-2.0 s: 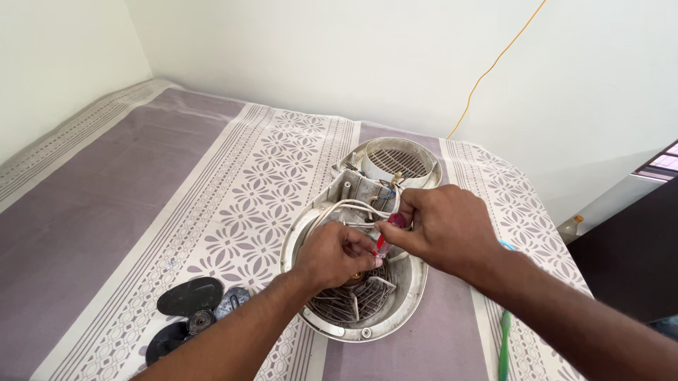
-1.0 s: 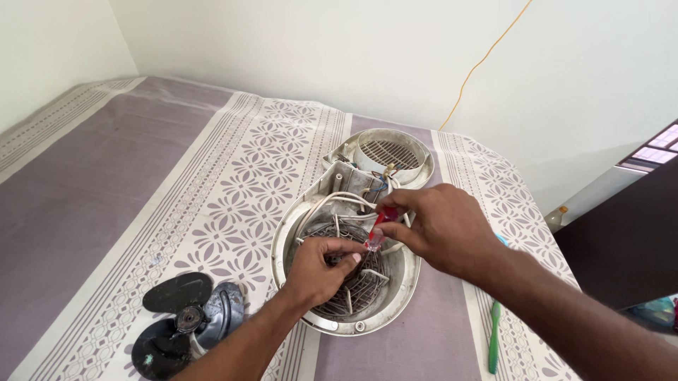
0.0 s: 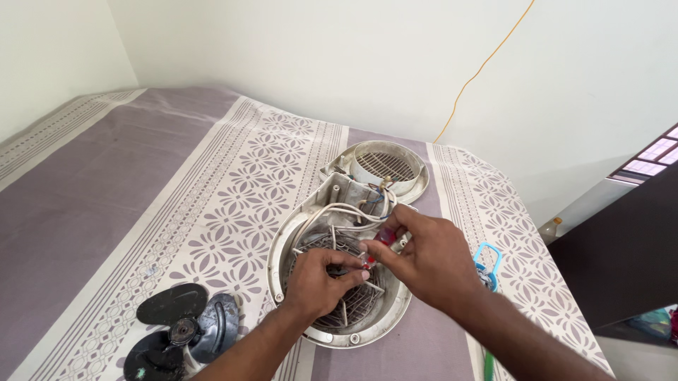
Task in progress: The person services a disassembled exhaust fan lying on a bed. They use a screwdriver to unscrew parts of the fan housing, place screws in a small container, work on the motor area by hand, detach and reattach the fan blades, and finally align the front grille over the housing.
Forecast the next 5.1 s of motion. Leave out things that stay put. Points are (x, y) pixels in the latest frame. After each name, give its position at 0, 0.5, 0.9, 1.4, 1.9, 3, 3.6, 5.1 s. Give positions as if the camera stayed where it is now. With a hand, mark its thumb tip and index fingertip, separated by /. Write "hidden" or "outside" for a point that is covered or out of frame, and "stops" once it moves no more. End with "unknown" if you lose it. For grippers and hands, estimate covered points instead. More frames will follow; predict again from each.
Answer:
right hand: (367, 249)/(389, 237) (374, 246)/(370, 223) (372, 248)/(374, 221) (382, 240)/(381, 220) (372, 241)/(396, 234) (383, 244)/(371, 221) (374, 231)/(399, 246) (367, 217)/(406, 250)

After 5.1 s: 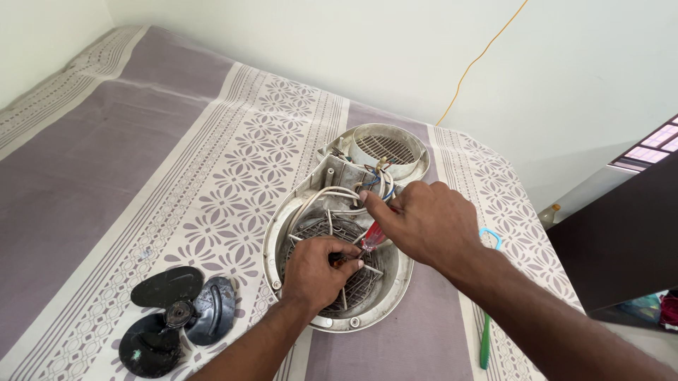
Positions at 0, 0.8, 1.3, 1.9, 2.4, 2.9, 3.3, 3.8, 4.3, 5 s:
red-handled screwdriver: (372, 237) (372, 232) (371, 238) (372, 225) (377, 222) (373, 228) (372, 226) (370, 228) stops
left hand: (362, 265)/(358, 253) (361, 262)/(356, 251) (360, 265)/(357, 252) (361, 260)/(358, 249) (336, 263)/(358, 244) (341, 265)/(359, 246) (341, 265)/(358, 245) (347, 261)/(359, 244) (361, 261)/(356, 248) (359, 259)/(353, 247)
right hand: (366, 201)/(405, 235) (386, 225)/(378, 205) (367, 215)/(408, 232) (366, 229)/(376, 201) (378, 218)/(380, 199) (376, 224)/(376, 204) (378, 222)/(374, 199) (372, 229)/(376, 202) (371, 230)/(386, 213) (367, 232)/(377, 218)

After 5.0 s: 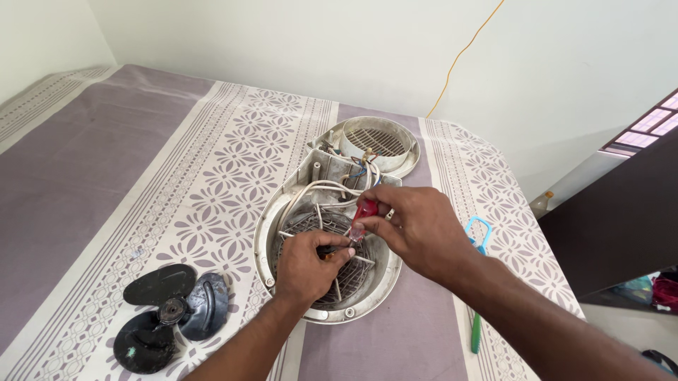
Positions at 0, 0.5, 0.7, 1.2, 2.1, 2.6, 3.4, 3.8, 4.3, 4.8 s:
red-handled screwdriver: (360, 224) (361, 225) (360, 222) (359, 222) (365, 223) (360, 223) (364, 221) (384, 203) (448, 211) (452, 232)
left hand: (352, 252)/(346, 240) (353, 252)/(348, 240) (352, 253)/(348, 241) (353, 253)/(348, 242) (357, 252)/(351, 242) (359, 252)/(352, 242) (358, 244)/(350, 234) (359, 212)/(346, 201) (392, 198)/(381, 195) (434, 234)/(415, 213)
right hand: (358, 224)/(368, 210) (361, 223)/(370, 203) (358, 222)/(372, 204) (356, 219)/(368, 202) (360, 208)/(381, 212) (355, 201)/(379, 220) (353, 203)/(382, 217) (370, 182)/(397, 204) (434, 202)/(459, 237) (444, 261)/(444, 271)

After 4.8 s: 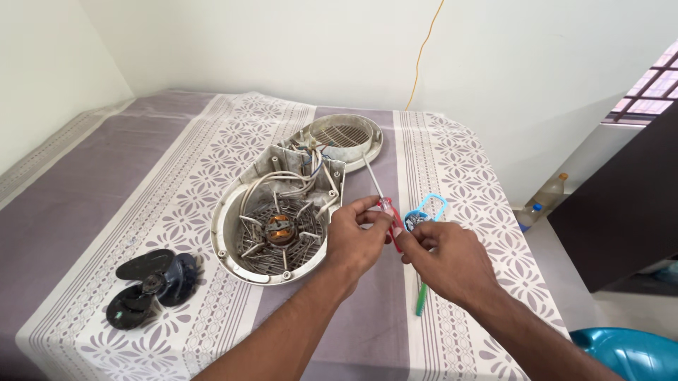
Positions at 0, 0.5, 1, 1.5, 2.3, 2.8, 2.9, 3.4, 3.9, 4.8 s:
red-handled screwdriver: (386, 204) (385, 244) (378, 261) (378, 266) (370, 270) stops
white fan housing with motor: (280, 217) (280, 217) (280, 217) (280, 217) (280, 217) (297, 218) (306, 220) (311, 221) (304, 219) (298, 232)
white front grille cover: (338, 141) (338, 141) (338, 141) (338, 141) (338, 141) (338, 141) (338, 141) (338, 141) (339, 141) (354, 157)
left hand: (390, 213)/(378, 198) (382, 257)/(375, 233) (378, 288)/(374, 266) (378, 298)/(374, 273) (353, 230)/(352, 218) (263, 230)/(242, 213) (264, 235)/(242, 217) (260, 248)/(248, 219) (246, 229)/(251, 200) (235, 226)/(248, 199)
right hand: (399, 237)/(407, 248) (393, 267)/(390, 259) (386, 281)/(385, 280) (386, 291)/(385, 287) (377, 234)/(378, 240) (375, 191)/(387, 179) (378, 187)/(393, 170) (384, 192)/(389, 171) (381, 207)/(395, 188) (373, 237)/(397, 220)

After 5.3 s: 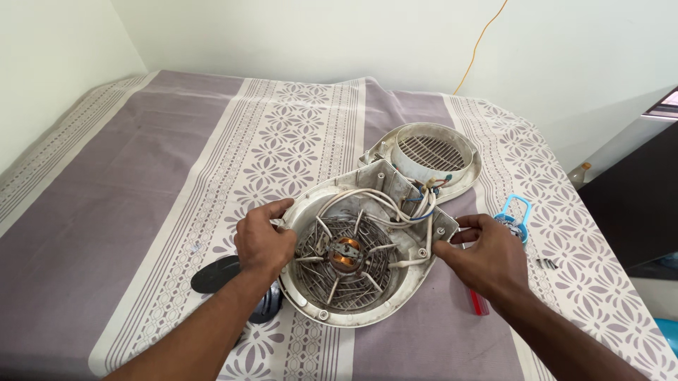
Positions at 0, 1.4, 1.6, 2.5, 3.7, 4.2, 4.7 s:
left hand: (282, 232)/(288, 200) (323, 203)/(317, 187) (354, 202)/(349, 192) (484, 222)/(475, 217) (519, 284)/(499, 259) (518, 285)/(501, 262) (525, 272)/(517, 252)
right hand: (439, 249)/(462, 228) (440, 238)/(458, 219) (443, 236)/(463, 218) (500, 248)/(505, 239) (517, 280)/(512, 270) (514, 279)/(511, 274) (527, 261)/(525, 256)

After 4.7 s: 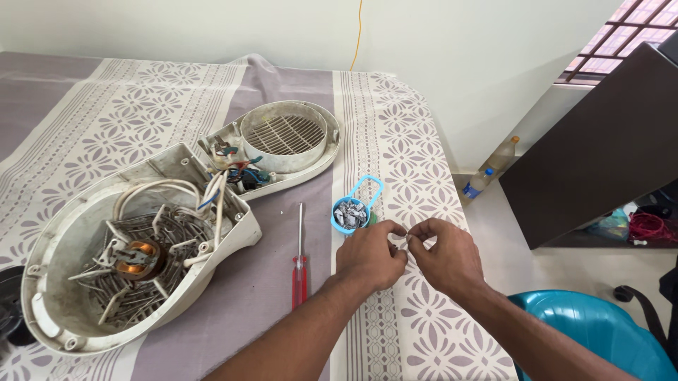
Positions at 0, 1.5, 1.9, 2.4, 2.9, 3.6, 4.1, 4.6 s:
left hand: (403, 255)/(402, 234) (296, 209)/(299, 203) (265, 208)/(264, 207) (234, 218)/(233, 217) (222, 251)/(210, 223) (223, 264)/(217, 233) stops
right hand: (412, 242)/(415, 237) (311, 203)/(316, 202) (275, 211)/(282, 199) (242, 217)/(253, 208) (244, 225)/(243, 214) (256, 237)/(255, 232) stops

